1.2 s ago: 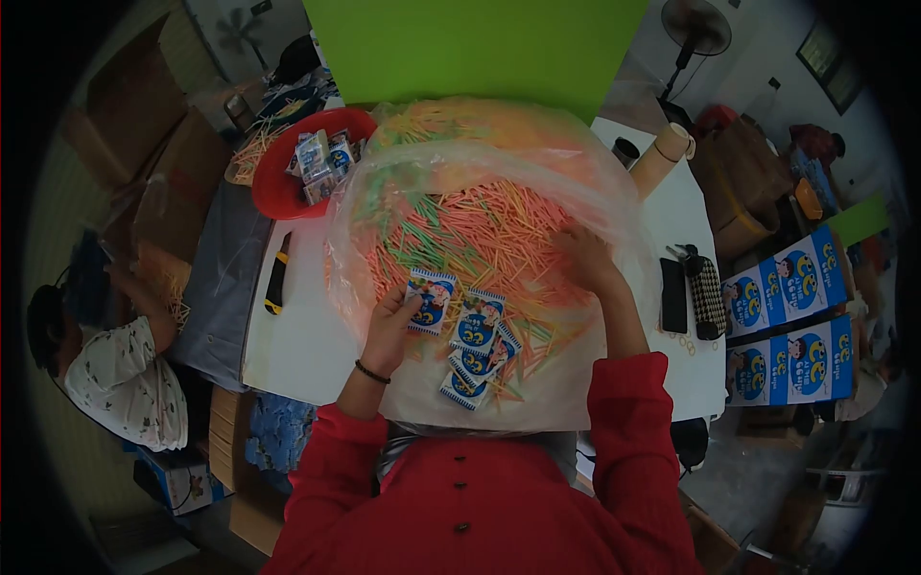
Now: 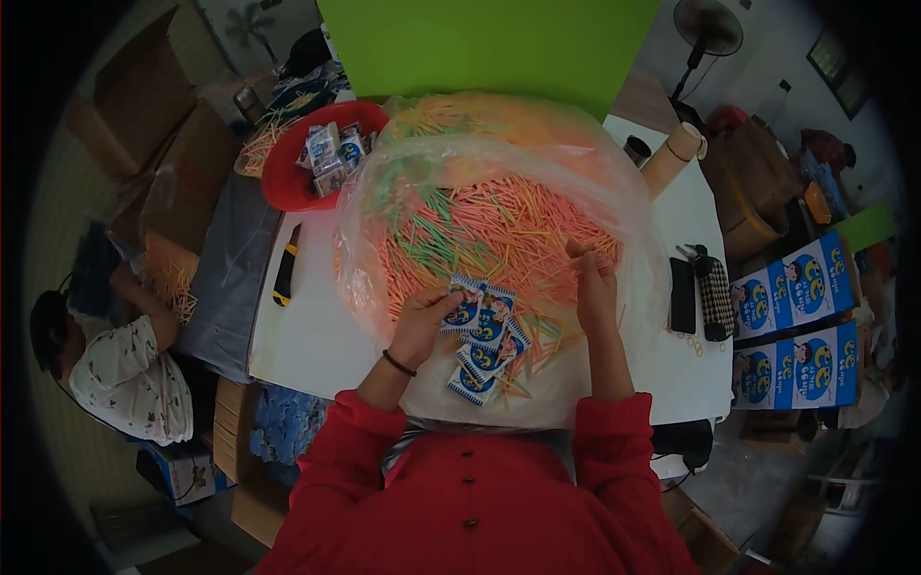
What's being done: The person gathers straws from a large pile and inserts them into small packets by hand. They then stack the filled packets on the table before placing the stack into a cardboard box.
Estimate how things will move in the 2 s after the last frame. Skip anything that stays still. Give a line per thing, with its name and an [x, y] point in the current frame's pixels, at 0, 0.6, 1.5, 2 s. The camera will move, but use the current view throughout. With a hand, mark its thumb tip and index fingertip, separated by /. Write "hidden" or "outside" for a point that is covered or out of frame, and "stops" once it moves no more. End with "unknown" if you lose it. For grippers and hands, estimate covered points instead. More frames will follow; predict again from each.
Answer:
small blue and white packet: [462, 303] [474, 305] [470, 291] [409, 319]
small bunch of pink straws: [590, 250] [494, 279] hidden hidden
left hand: [456, 295]/[466, 294] [466, 309]/[474, 301] [469, 305]/[475, 279] [417, 328]/[411, 307]
right hand: [584, 253]/[574, 252] [504, 268]/[486, 270] [495, 287]/[497, 278] [461, 330]/[473, 326]

